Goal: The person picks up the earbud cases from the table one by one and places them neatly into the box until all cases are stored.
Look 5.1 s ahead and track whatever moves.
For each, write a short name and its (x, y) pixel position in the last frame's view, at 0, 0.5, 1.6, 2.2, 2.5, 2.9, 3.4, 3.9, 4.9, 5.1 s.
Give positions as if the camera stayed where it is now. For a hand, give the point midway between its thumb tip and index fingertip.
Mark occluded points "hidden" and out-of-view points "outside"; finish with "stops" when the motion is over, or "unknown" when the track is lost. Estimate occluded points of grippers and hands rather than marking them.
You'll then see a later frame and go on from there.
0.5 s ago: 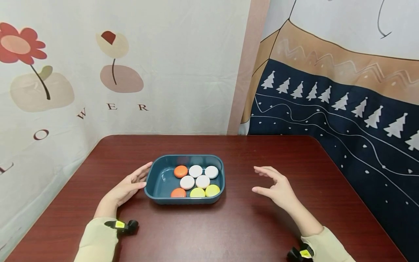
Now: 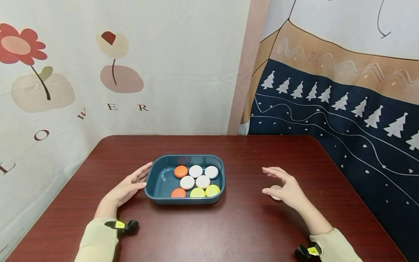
white round earbud case: (276, 193) (276, 193) (276, 193) (276, 193) (276, 193) (277, 193) (277, 192) (278, 190) (269, 185) (266, 184)
right hand: (257, 180) (264, 182) (272, 186) (271, 190) (270, 192) (270, 192) (270, 192) (270, 189) (262, 184) (259, 183)

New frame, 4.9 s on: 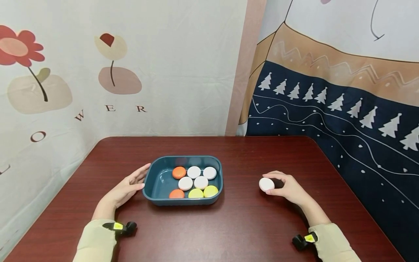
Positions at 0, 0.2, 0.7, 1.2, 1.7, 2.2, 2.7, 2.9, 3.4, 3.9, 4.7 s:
white round earbud case: (266, 185) (264, 184) (258, 181) (251, 177) (243, 173) (236, 172) (226, 172) (220, 172) (210, 174) (200, 176) (184, 178)
right hand: (259, 184) (256, 183) (250, 181) (244, 177) (236, 172) (229, 171) (218, 171) (212, 172) (202, 174) (192, 177) (174, 179)

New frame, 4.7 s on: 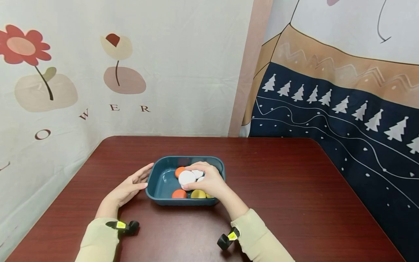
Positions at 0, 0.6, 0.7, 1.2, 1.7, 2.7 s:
white round earbud case: (187, 178) (175, 180) (174, 180) (171, 181) (169, 180) (164, 182)
right hand: (177, 179) (166, 180) (164, 180) (162, 180) (160, 179) unknown

